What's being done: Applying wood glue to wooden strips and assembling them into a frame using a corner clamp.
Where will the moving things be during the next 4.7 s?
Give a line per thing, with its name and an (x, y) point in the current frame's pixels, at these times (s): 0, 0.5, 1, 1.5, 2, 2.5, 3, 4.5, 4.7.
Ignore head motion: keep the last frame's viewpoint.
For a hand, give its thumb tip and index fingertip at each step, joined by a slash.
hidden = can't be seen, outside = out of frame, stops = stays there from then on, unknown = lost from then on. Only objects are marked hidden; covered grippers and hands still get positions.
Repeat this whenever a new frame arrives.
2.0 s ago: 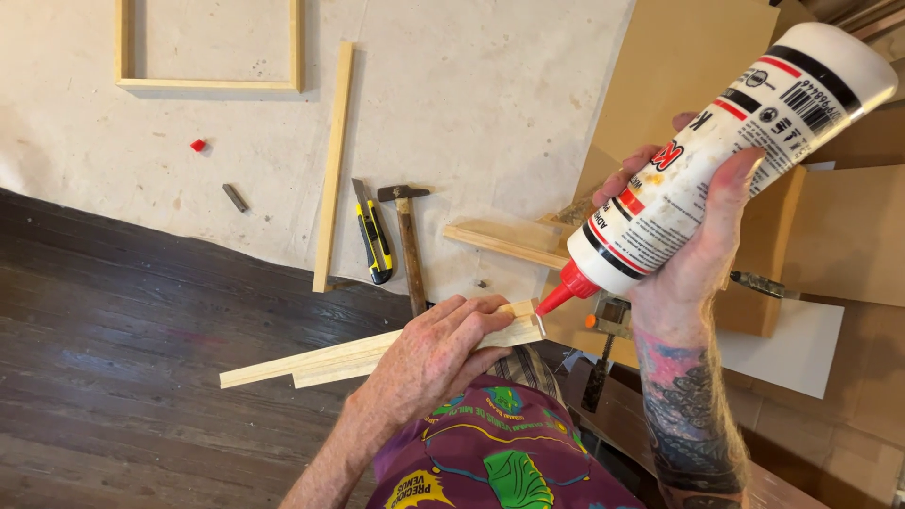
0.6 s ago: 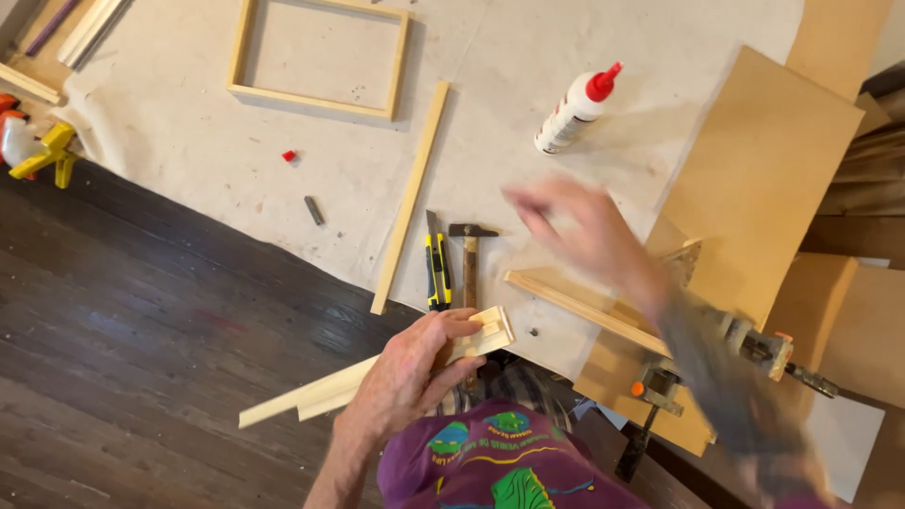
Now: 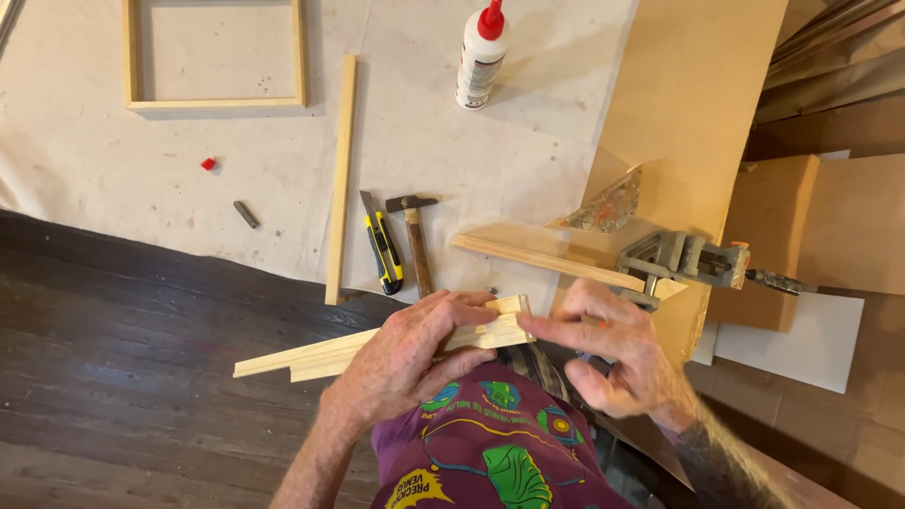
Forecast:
long mitered wooden strip: (375, 339) (384, 354) (382, 360) (388, 357) (364, 375) (368, 374) (382, 380) (393, 379) (410, 376)
shorter mitered wooden strip: (410, 352) (423, 370) (422, 378) (427, 373) (411, 379) (415, 382) (430, 392) (439, 382) (455, 386)
left hand: (489, 357)/(490, 320) (504, 384)/(504, 343) (506, 391)/(507, 350) (506, 385)/(509, 343) (514, 355)/(511, 323) (512, 359)/(507, 328) (519, 385)/(512, 347) (514, 385)/(507, 340) (535, 394)/(528, 350)
right hand: (571, 352)/(532, 322) (604, 357)/(552, 310) (627, 370)/(559, 310) (706, 482)/(577, 401) (617, 416)/(560, 321) (622, 447)/(546, 355) (673, 401)/(562, 286) (704, 367)/(611, 323) (674, 376)/(559, 346)

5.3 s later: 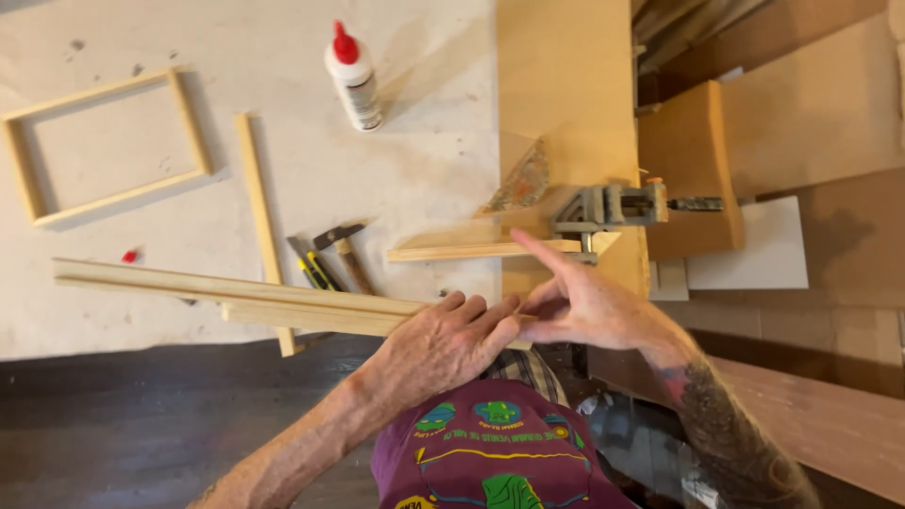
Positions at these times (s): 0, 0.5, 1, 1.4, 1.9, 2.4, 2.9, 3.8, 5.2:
long mitered wooden strip: (290, 297) (460, 222) (576, 223) (612, 133) (592, 126) (589, 124) (589, 126) (583, 129) (609, 129)
shorter mitered wooden strip: (371, 324) (508, 266) (616, 265) (512, 231) (495, 245) (491, 245) (504, 238) (504, 238) (491, 249)
paint-stained triangular metal plate: (523, 182) (523, 182) (523, 182) (523, 182) (523, 182) (523, 182) (526, 181) (577, 207) (571, 213)
left hand: (501, 330)/(513, 321) (579, 343)/(578, 335) (647, 304)/(655, 302) (546, 238)/(552, 231) (543, 254)/(532, 241) (541, 260)/(529, 243) (506, 195)/(503, 173) (565, 221)/(562, 193) (492, 267)/(514, 235)
right hand: (519, 344)/(519, 233) (591, 353)/(599, 277) (622, 253)/(599, 208) (625, 165)/(645, 119) (596, 149)/(617, 102) (588, 150)/(609, 111) (592, 163)/(614, 132) (597, 165)/(609, 139) (578, 238)/(552, 194)

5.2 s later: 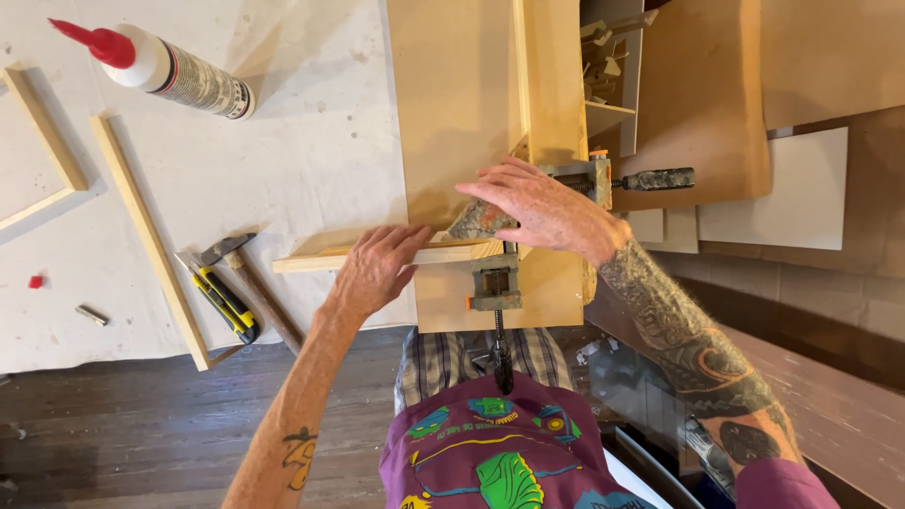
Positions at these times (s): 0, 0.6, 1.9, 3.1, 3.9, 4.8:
shorter mitered wooden strip: (396, 256) (428, 254) (444, 250) stops
paint-stained triangular metal plate: (484, 212) (490, 211) (498, 201) (506, 190) stops
left hand: (411, 268)/(431, 232) (476, 267)/(487, 267) (478, 257)/(499, 253) (470, 247)/(500, 242) (473, 245)/(502, 239) (499, 247)/(497, 241)
right hand: (496, 241)/(461, 188) (503, 222)/(473, 180) (506, 223)/(479, 180) (504, 372)/(507, 355) (493, 357)/(503, 344) (494, 351)/(499, 340)

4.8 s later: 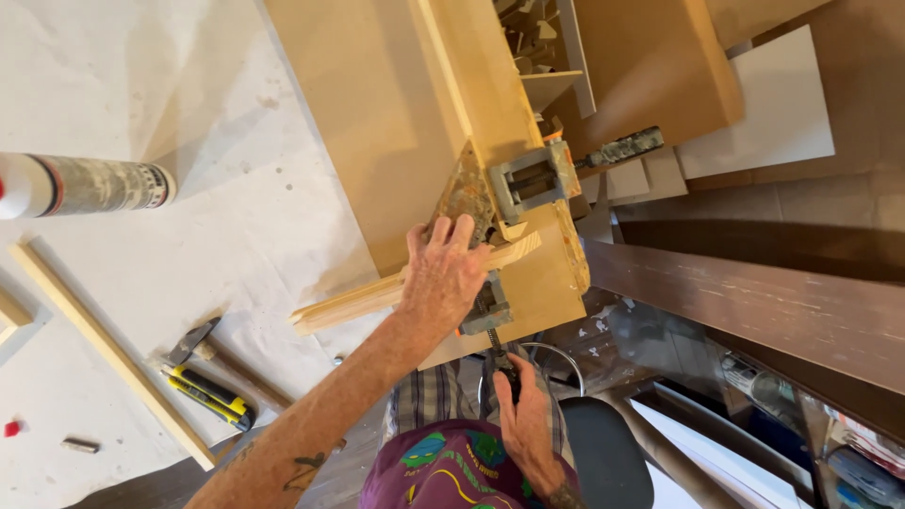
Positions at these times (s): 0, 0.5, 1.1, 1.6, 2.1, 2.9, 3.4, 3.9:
paint-stained triangular metal plate: (465, 198) (460, 199) (462, 194) (466, 194) (464, 194) (472, 188) stops
black clamp screw handle: (506, 372) (509, 369) (526, 381) stops
left hand: (475, 265)/(471, 260) (481, 272)/(468, 263) (495, 264)/(498, 237) (503, 285)/(495, 233) (503, 280)/(500, 230) (508, 266)/(509, 227) stops
right hand: (501, 374)/(504, 356) (484, 372)/(517, 350) (554, 298)/(558, 288) (459, 107)/(454, 87) (451, 106)/(458, 89) (624, 112)/(619, 135) (623, 112)/(639, 139) (608, 179)/(642, 163)

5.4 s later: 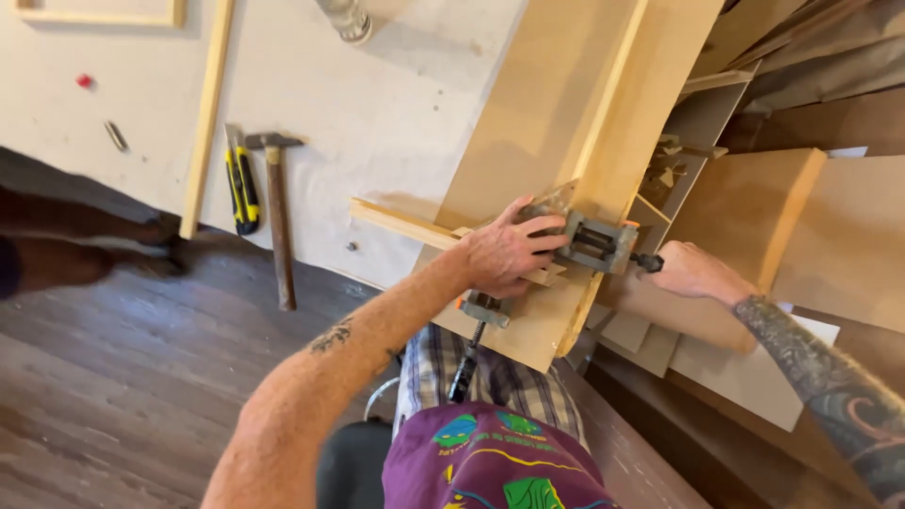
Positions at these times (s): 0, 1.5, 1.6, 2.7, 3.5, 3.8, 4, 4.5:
paint-stained triangular metal plate: (549, 206) (549, 211) (547, 216) (545, 205) (528, 225) stops
left hand: (523, 280)/(542, 260) (533, 281)/(537, 265) (529, 282)/(539, 268) (526, 272)/(540, 251) (427, 229)/(437, 228) (427, 229)/(437, 228) (430, 231)/(440, 229) (434, 233)/(443, 230)
right hand: (651, 283)/(663, 289) (462, 349)/(454, 376) (456, 350)/(460, 370) (487, 276)/(549, 276) (490, 281)/(524, 273) stops

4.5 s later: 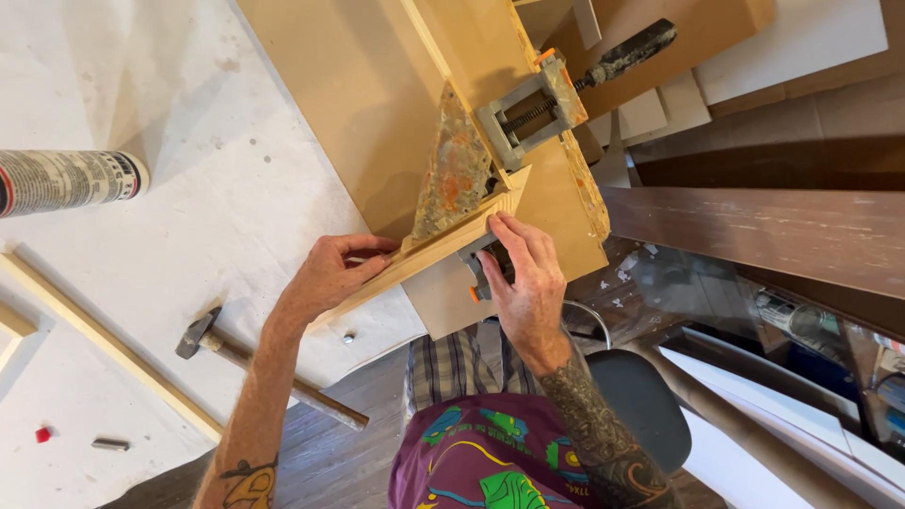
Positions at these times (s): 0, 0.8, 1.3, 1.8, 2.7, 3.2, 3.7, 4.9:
paint-stained triangular metal plate: (455, 170) (455, 170) (455, 170) (450, 145) (443, 143) (442, 142) stops
left hand: (392, 261)/(397, 245) (395, 257)/(401, 242) (383, 247)/(389, 220) (481, 219)/(511, 183) (472, 234)/(495, 192) (475, 229)/(494, 191) (476, 227)/(493, 191) (468, 225)/(486, 191)
right hand: (480, 249)/(492, 218) (482, 249)/(492, 219) (483, 249)/(492, 217) (481, 248)/(492, 217) (486, 250)/(497, 219) (494, 234)/(512, 193) (514, 236)/(540, 184) (552, 337)/(563, 308)

